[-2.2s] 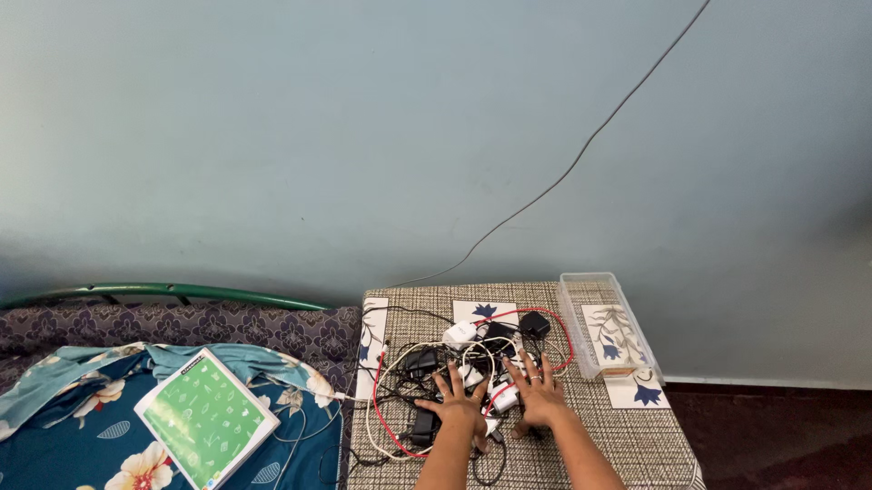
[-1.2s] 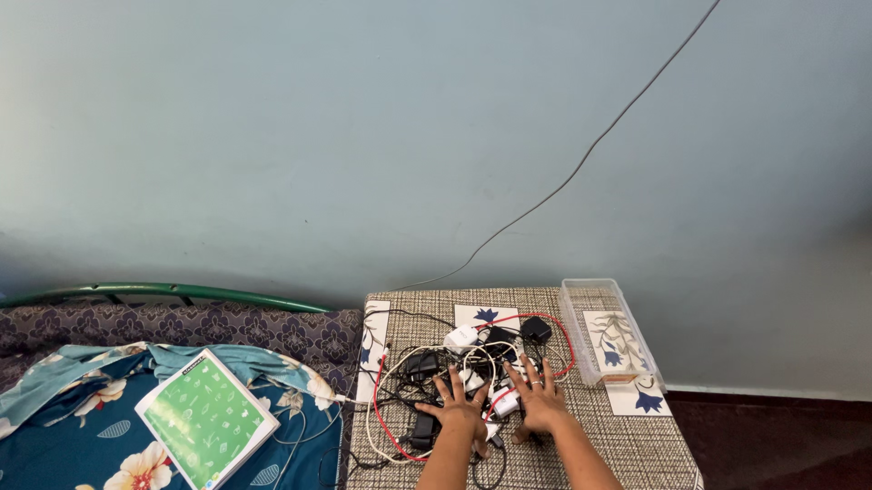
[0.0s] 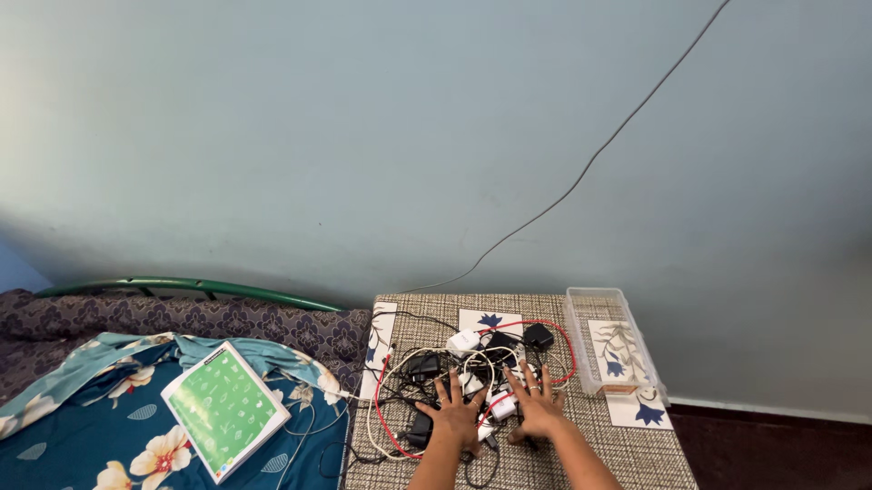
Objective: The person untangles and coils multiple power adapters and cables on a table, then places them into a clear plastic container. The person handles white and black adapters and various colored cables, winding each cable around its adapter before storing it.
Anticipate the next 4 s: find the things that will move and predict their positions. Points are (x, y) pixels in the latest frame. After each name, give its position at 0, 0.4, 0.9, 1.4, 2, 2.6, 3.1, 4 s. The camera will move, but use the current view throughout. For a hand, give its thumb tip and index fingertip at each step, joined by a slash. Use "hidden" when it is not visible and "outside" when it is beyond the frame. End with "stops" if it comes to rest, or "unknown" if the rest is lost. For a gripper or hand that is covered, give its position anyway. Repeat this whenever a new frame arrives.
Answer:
white power adapter with white cable: (501, 407) (501, 407) (519, 351) (522, 304) (500, 286) (514, 306) (501, 330) (490, 311)
left hand: (480, 459)/(485, 387) (486, 447)/(484, 390) (496, 345)/(491, 339) (507, 298)/(510, 297) (501, 289)/(472, 265) (517, 311)/(502, 286) (503, 336)/(501, 307) (488, 316)/(487, 292)
right hand: (509, 443)/(508, 367) (513, 389)/(513, 375) (509, 321)/(506, 302) (538, 264)/(531, 255) (551, 317)/(543, 327) (523, 344)/(528, 343) (519, 342)/(532, 335) (507, 294)/(506, 295)

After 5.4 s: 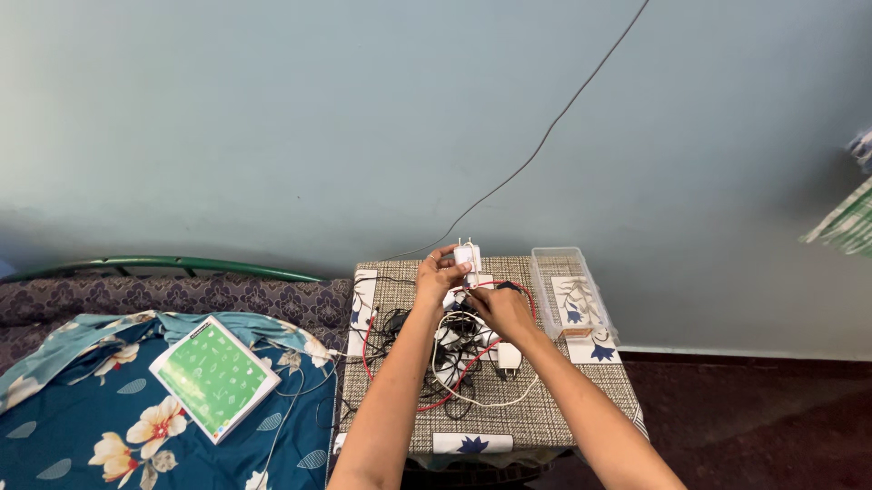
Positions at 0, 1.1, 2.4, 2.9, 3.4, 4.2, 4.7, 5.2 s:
white power adapter with white cable: (467, 259) (477, 284) (488, 245) (482, 235) (469, 242) (491, 263) (501, 260) (500, 252)
left hand: (468, 266)/(458, 247) (471, 291)/(469, 270) (484, 251)/(482, 236) (480, 241)/(469, 225) (468, 252)/(461, 229) (481, 268)/(482, 251) (492, 267)/(494, 248) (497, 258)/(495, 238)
right hand: (469, 299)/(475, 299) (485, 263)/(486, 259) (498, 262)/(497, 270) (485, 273)/(491, 276) (485, 271)/(495, 265) (498, 236)/(495, 234) (509, 235)/(500, 240) (506, 250)/(498, 245)

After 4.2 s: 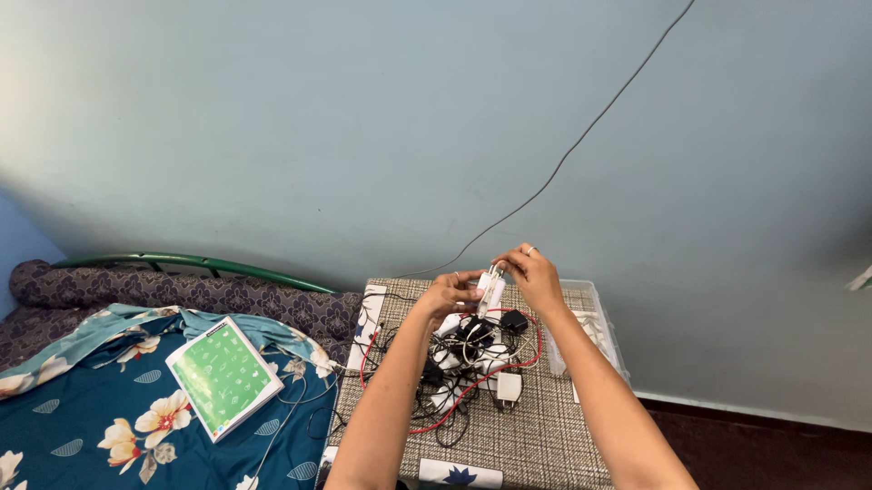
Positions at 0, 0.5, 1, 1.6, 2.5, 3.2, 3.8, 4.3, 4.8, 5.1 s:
white power adapter with white cable: (490, 289) (502, 287) (502, 278) (502, 263) (487, 261) (498, 282) (506, 285) (497, 276) (489, 268) (483, 263)
left hand: (480, 293)/(484, 275) (490, 293)/(496, 274) (496, 285)/(498, 263) (495, 269)/(494, 250) (480, 269)/(475, 252) (493, 292)/(494, 267) (498, 291)/(503, 270) (490, 282)/(490, 261) (482, 275)/(481, 255) (480, 269)/(473, 250)
right hand: (498, 262)/(496, 259) (512, 261)/(503, 266) (511, 277)/(503, 271) (509, 284)/(505, 279) (489, 303)/(491, 304) (513, 287)/(522, 279) (526, 263)/(522, 260) (509, 285)/(502, 271) (490, 302)/(486, 299) (481, 309)/(486, 314)

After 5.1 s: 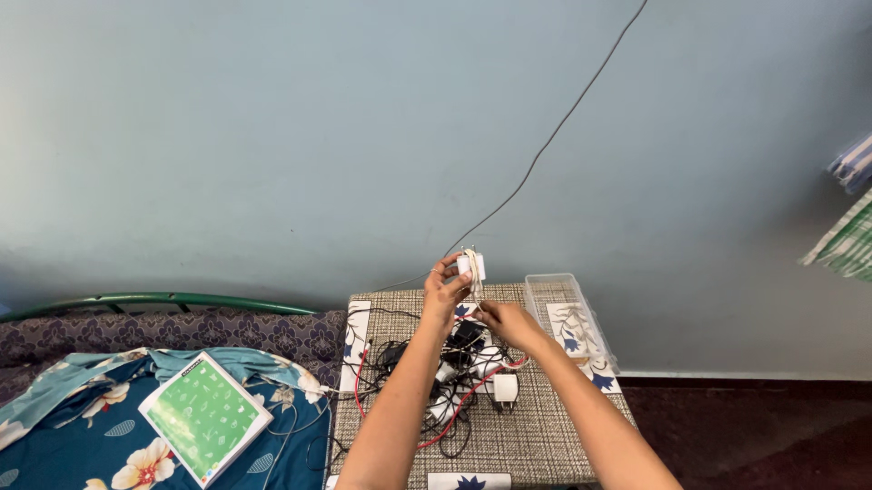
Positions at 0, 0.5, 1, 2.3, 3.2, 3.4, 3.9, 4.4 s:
white power adapter with white cable: (471, 267) (471, 285) (485, 294) (473, 288) (472, 299) stops
left hand: (471, 274)/(461, 255) (469, 289)/(462, 270) (479, 296)/(480, 281) (464, 296)/(478, 274) (469, 288)/(474, 274) (465, 292)/(475, 276) (469, 287)/(474, 280) (468, 290)/(476, 283)
right hand: (476, 313)/(481, 317) (483, 310)/(486, 303) (502, 282)/(505, 279) (488, 292)/(488, 283) (482, 290)/(483, 264) (484, 283)/(486, 257) (486, 285)/(489, 254) (493, 281)/(490, 262)

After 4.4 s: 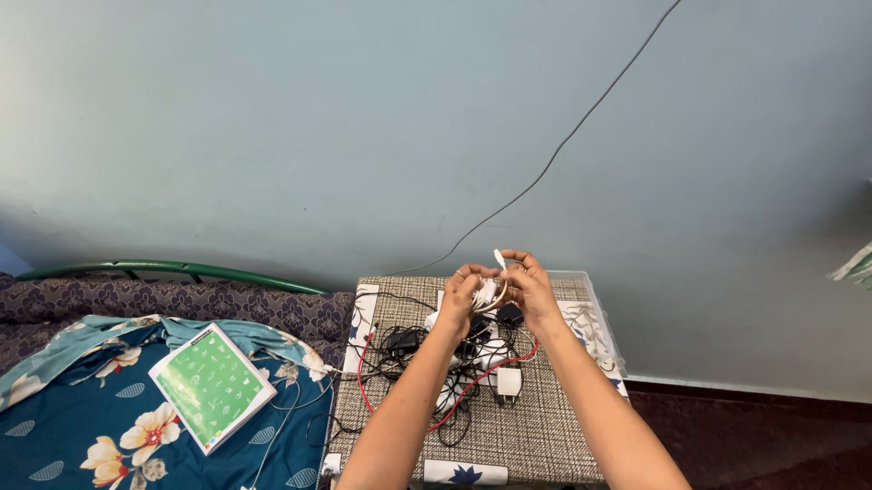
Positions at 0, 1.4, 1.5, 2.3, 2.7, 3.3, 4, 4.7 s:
white power adapter with white cable: (485, 291) (481, 296) (481, 296) (490, 302) (496, 310) (504, 315) (494, 303) (529, 285)
left hand: (479, 281)/(487, 275) (478, 272)/(478, 276) (479, 271)/(480, 274) (489, 284)/(487, 281) (496, 289)/(494, 292) (504, 292)/(502, 295) (477, 282)/(492, 289) (510, 281)/(518, 282)
right hand: (505, 273)/(503, 254) (488, 281)/(496, 291) (488, 278)/(495, 289) (494, 270)/(499, 274) (499, 279)/(499, 288) (521, 267)/(522, 276) (518, 312)/(499, 285) (538, 293)/(534, 291)

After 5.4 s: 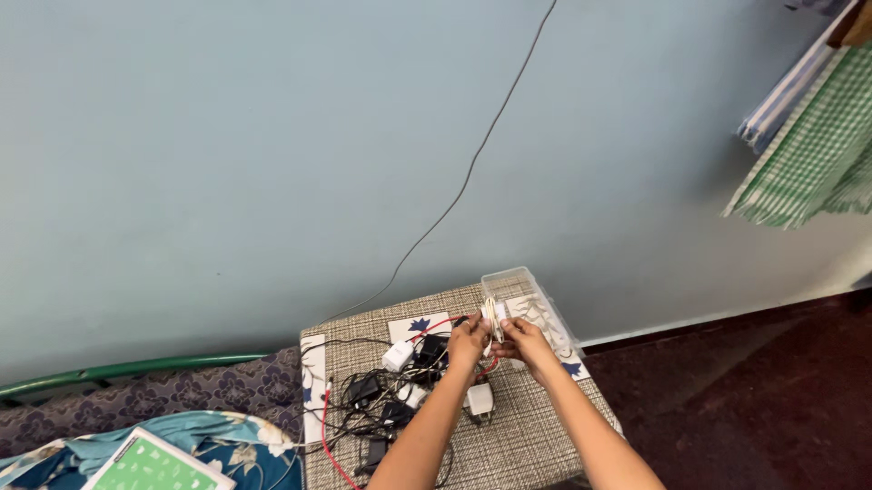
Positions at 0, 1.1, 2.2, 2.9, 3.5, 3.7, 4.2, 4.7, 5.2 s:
white power adapter with white cable: (493, 320) (518, 305) (504, 306) stops
black cable: hidden hidden hidden hidden hidden hidden (417, 384) (407, 391) (424, 311)
left hand: (486, 322)/(480, 315) (530, 328)/(506, 308) (531, 329)/(512, 313) (527, 323)/(521, 313) (451, 370)/(455, 363) (421, 376)/(425, 369) (382, 389)/(386, 380) (397, 402)/(395, 389) (398, 375)/(401, 370)
right hand: (506, 321)/(498, 326) (522, 306)/(523, 309) (522, 312)/(515, 302) (529, 309)/(520, 301) (484, 351)/(477, 346) (471, 364)/(463, 358) (446, 383)/(441, 375) (417, 386)/(416, 383) (446, 271)/(443, 262)

